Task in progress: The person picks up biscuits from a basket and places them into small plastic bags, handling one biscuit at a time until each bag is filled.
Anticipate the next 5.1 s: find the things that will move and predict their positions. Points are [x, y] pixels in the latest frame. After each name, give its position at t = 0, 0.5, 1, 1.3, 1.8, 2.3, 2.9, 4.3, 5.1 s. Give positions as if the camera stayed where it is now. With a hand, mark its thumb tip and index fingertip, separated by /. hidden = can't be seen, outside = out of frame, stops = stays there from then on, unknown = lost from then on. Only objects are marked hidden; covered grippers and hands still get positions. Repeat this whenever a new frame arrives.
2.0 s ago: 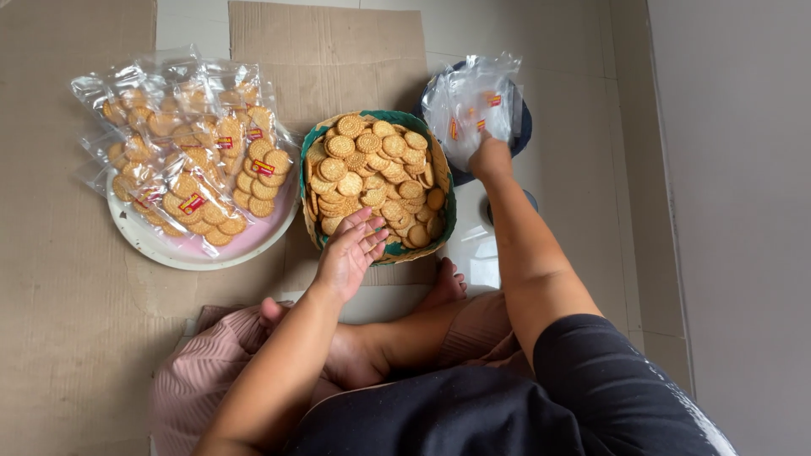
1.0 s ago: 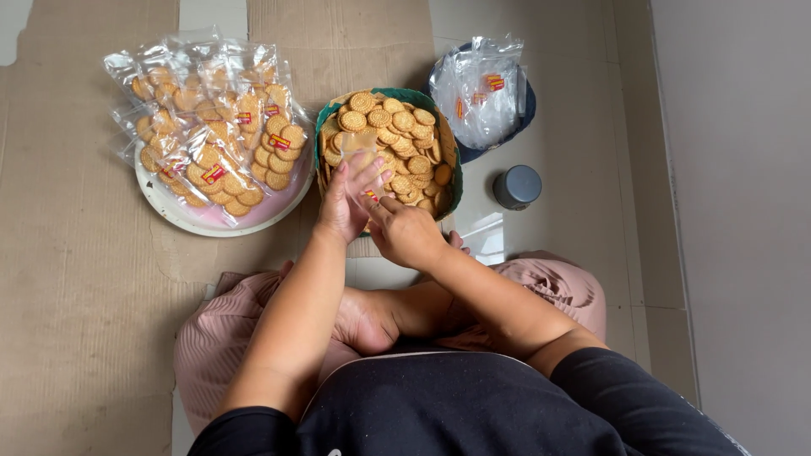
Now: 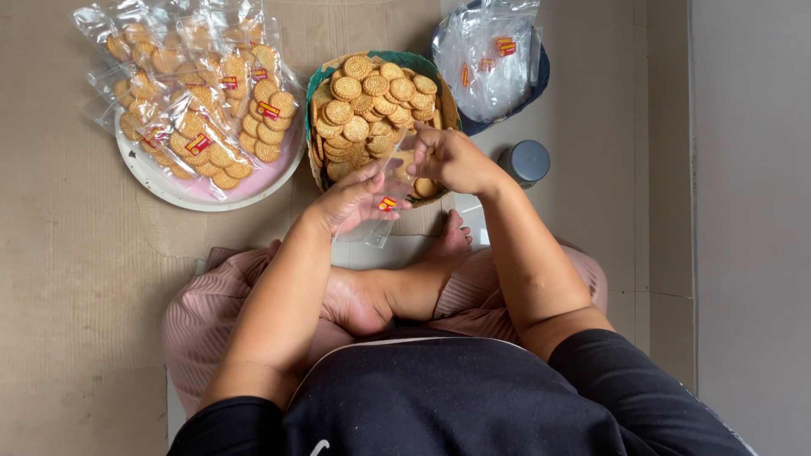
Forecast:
clear plastic bag with red label: [389, 193] [343, 154] [359, 171] [371, 180] [380, 190] [366, 176] [371, 183] [387, 125] [378, 138]
round golden biscuit: hidden hidden hidden [424, 121] [407, 148] [361, 171] [352, 218] [357, 142] [346, 139]
round golden biscuit: hidden hidden hidden hidden hidden hidden hidden [428, 125] [390, 144]
left hand: [383, 177]/[399, 161] [316, 135]/[351, 127] [340, 148]/[372, 144] [353, 160]/[383, 151] [365, 169]/[395, 162] [341, 154]/[380, 146] [348, 157]/[385, 151] [366, 169]/[358, 154] [347, 152]/[345, 149]
right hand: [404, 174]/[417, 168] [417, 177]/[423, 169] [423, 182]/[424, 172] [433, 122]/[439, 103] [409, 139]/[412, 131] [418, 135]/[428, 130] [429, 163]/[436, 158] [419, 131]/[439, 111] [397, 161]/[395, 127]

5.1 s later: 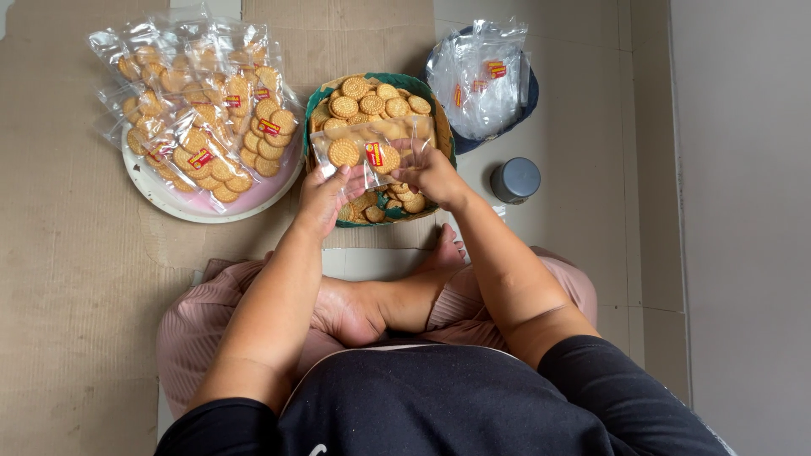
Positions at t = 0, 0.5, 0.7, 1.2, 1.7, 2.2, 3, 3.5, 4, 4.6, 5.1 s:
clear plastic bag with red label: [374, 152] [369, 152] [367, 149] [378, 156] [376, 163] [373, 161] [382, 162] [382, 165] [381, 186] [375, 160] [344, 126]
round golden biscuit: [343, 153] [336, 147] [332, 146] [349, 150] [340, 154] [334, 149] [345, 153] [348, 156] [350, 172] [335, 160] [301, 152]
round golden biscuit: [385, 158] [369, 155] [372, 157] [379, 168] [370, 168] [363, 171] [367, 172] [363, 178] [358, 197] [347, 185] [323, 169]
left hand: [344, 165]/[342, 162] [330, 159]/[326, 159] [327, 157]/[323, 160] [345, 163]/[342, 162] [343, 159]/[340, 160] [334, 155]/[333, 156] [338, 157]/[340, 167] [343, 160]/[344, 168] [360, 168]/[366, 168] [364, 172]/[351, 147] [325, 151]/[320, 144]
right hand: [392, 174]/[390, 142] [396, 166]/[391, 156] [420, 154]/[420, 142] [399, 179]/[400, 161] [402, 180]/[405, 174] [393, 187]/[383, 174] [385, 183]/[389, 164] [392, 190]/[388, 168] [387, 210]/[379, 194] [397, 175]/[402, 173] [438, 130]/[434, 130]

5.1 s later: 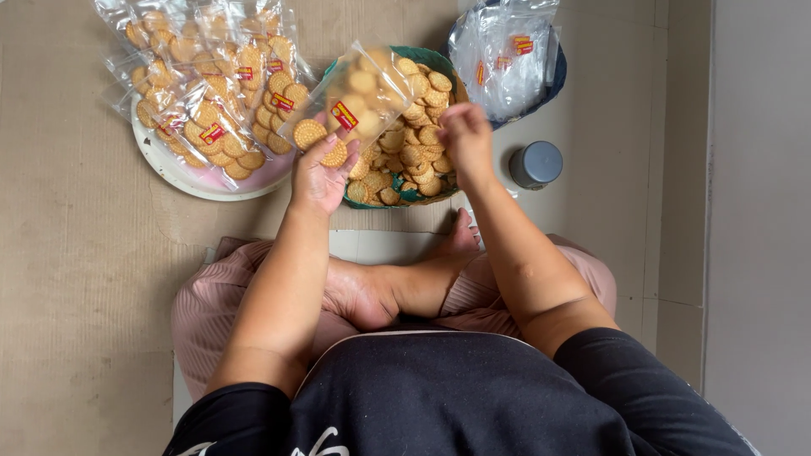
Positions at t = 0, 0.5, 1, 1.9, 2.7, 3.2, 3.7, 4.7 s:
clear plastic bag with red label: [354, 108] [357, 107] [361, 106] [365, 115] [378, 135] [374, 134] [383, 142] [382, 146]
round golden biscuit: [309, 134] [314, 136] [317, 138] [317, 141] [330, 146] [327, 144] [334, 147] [342, 148]
round golden biscuit: [332, 152] [337, 152] [341, 155] [339, 160] [345, 169] [343, 167] [348, 171] [356, 171]
round golden biscuit: hidden hidden hidden [462, 96] [443, 106] [439, 107] [437, 125] [379, 156]
left hand: [334, 133]/[328, 126] [331, 131]/[341, 127] [334, 134]/[341, 127] [338, 141]/[332, 124] [350, 152]/[348, 138] [348, 147]/[343, 139] [355, 154]/[354, 138] [374, 165]/[363, 144]
right hand: [452, 113]/[448, 112] [356, 202]/[364, 202] [350, 213]/[355, 198] [466, 101]/[470, 93] [449, 103]/[457, 92] [448, 107]/[454, 94] [448, 111]/[452, 104] [395, 159]/[398, 144]

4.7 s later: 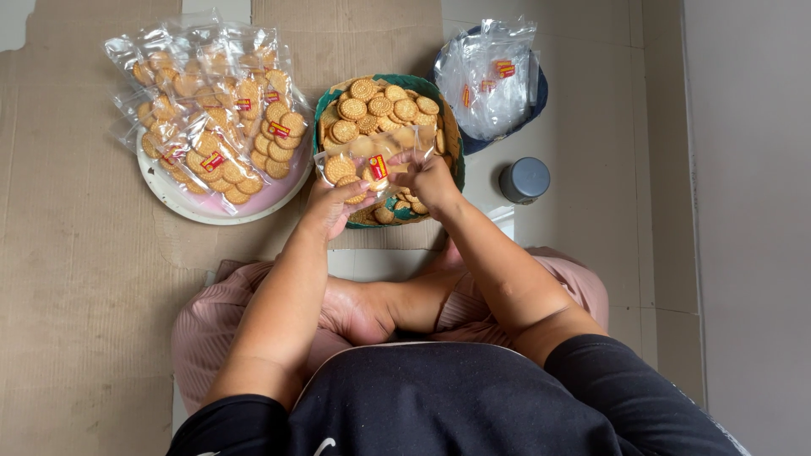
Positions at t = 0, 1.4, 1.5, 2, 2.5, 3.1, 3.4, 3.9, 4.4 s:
clear plastic bag with red label: [376, 166] [378, 163] [379, 162] [378, 166] [376, 158] [355, 136] stops
round golden biscuit: [338, 168] [339, 170] [341, 169] [339, 170] [334, 166] [312, 162] stops
round golden biscuit: [352, 190] [357, 190] [357, 189] [357, 194] [351, 188] [333, 180] stops
round golden biscuit: [374, 175] [363, 159] [364, 158] [361, 162] [357, 156] [331, 148] stops
left hand: [369, 184]/[358, 164] [363, 167]/[360, 170] [363, 169]/[361, 170] [366, 171]/[358, 161] [358, 165]/[353, 159] [330, 154]/[330, 152] stops
right hand: [389, 178]/[392, 163] [387, 177]/[387, 159] [388, 177]/[388, 158] [390, 181]/[383, 159] [413, 143]/[421, 152] [373, 212]/[386, 201] [375, 210]/[389, 196] [378, 205]/[383, 196] [356, 217]/[353, 213]

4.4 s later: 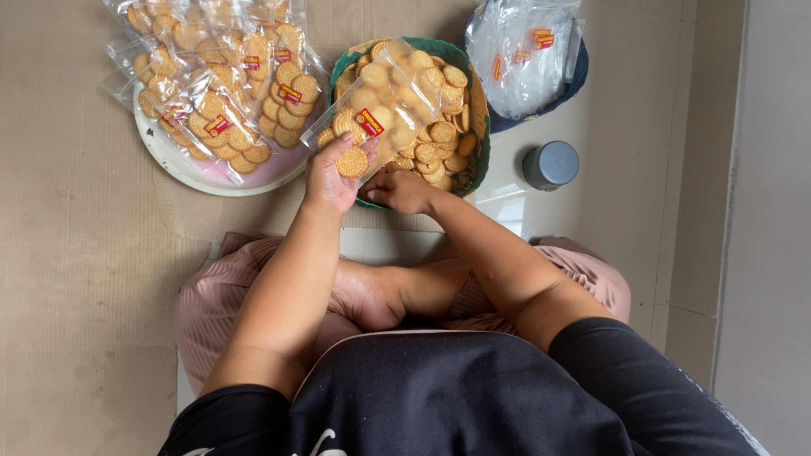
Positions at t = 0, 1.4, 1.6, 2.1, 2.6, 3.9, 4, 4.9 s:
clear plastic bag with red label: [375, 111] [390, 140] [393, 143] [398, 152] [399, 150] [395, 151] [395, 152] [421, 148]
round golden biscuit: [328, 141] [339, 151] [343, 151] [349, 152] [352, 152] [353, 155] [352, 155] [380, 155]
round golden biscuit: [352, 162] [354, 176] [360, 176] [363, 178] [367, 179] [368, 180] [367, 181] [398, 183]
round golden biscuit: [348, 125] [361, 142] [366, 143] [376, 148] [378, 147] [379, 147] [378, 147] [405, 147]
round golden biscuit: hidden [457, 105] [448, 117] [426, 160] [419, 156] [396, 165] [395, 166] [417, 169]
left hand: [349, 134]/[350, 131] [360, 154]/[356, 138] [364, 151]/[360, 143] [373, 158]/[367, 145] [378, 157]/[374, 146] [380, 158]/[375, 145] [380, 156]/[374, 142] [407, 159]/[399, 141]
right hand: [371, 199]/[367, 195] [463, 111]/[474, 91] [452, 123]/[458, 103] [428, 161]/[419, 142] [430, 166]/[421, 134] [404, 168]/[407, 148] [407, 164]/[409, 150] [453, 162]/[438, 150]

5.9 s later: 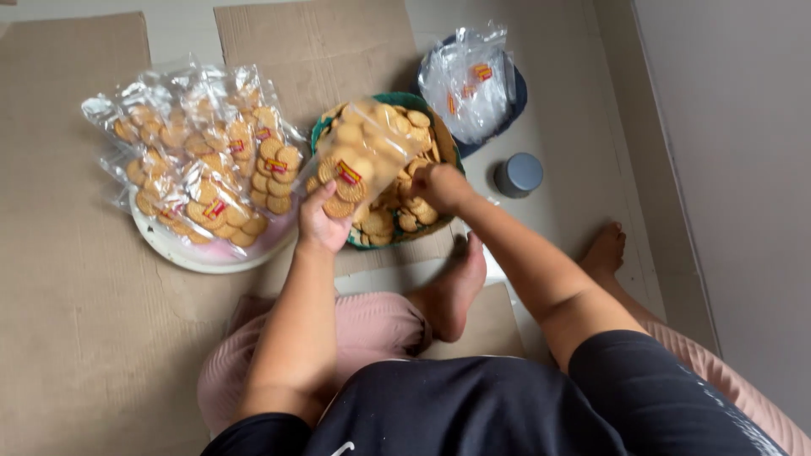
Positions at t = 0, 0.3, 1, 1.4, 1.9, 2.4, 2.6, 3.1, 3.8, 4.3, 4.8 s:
clear plastic bag with red label: [360, 158] [356, 166] [349, 198] [354, 189] [376, 184] [370, 185] [368, 188] [366, 185] [380, 194] [397, 206] [379, 203]
round golden biscuit: [316, 186] [315, 186] [310, 198] [306, 205] [329, 197] [325, 193] [324, 194] [323, 193] [339, 198] [366, 238] [364, 243]
round golden biscuit: [337, 205] [334, 204] [331, 217] [329, 224] [350, 216] [345, 213] [344, 215] [342, 216] [356, 223] [387, 248] [387, 246]
round golden biscuit: [332, 171] [329, 174] [319, 196] [324, 194] [350, 187] [346, 185] [345, 186] [344, 186] [362, 192] [379, 219] [365, 221]
round golden biscuit: [351, 189] [348, 190] [336, 211] [343, 210] [368, 203] [361, 203] [360, 206] [358, 207] [374, 214] [399, 228] [389, 224]
round golden biscuit: hidden hidden hidden [434, 110] [462, 113] [416, 144] [400, 162] [412, 163] [391, 195] [392, 202] [374, 200]
left hand: [332, 181]/[330, 164] [327, 177]/[329, 160] [317, 209]/[319, 189] [325, 209]/[326, 188] [348, 201]/[346, 180] [346, 198]/[341, 181] [348, 199]/[341, 183] [345, 198]/[338, 179] [362, 207]/[359, 187] [351, 213]/[377, 209] [376, 219]/[382, 205]
right hand: [412, 191]/[417, 189] [394, 192]/[405, 179] [404, 200]/[388, 164] [437, 111]/[437, 80] [473, 113]/[482, 98] [426, 147]/[423, 131] [411, 163]/[413, 150] [430, 161]/[421, 158] [412, 204]/[392, 182] [424, 197]/[395, 187] [385, 188]/[377, 183]

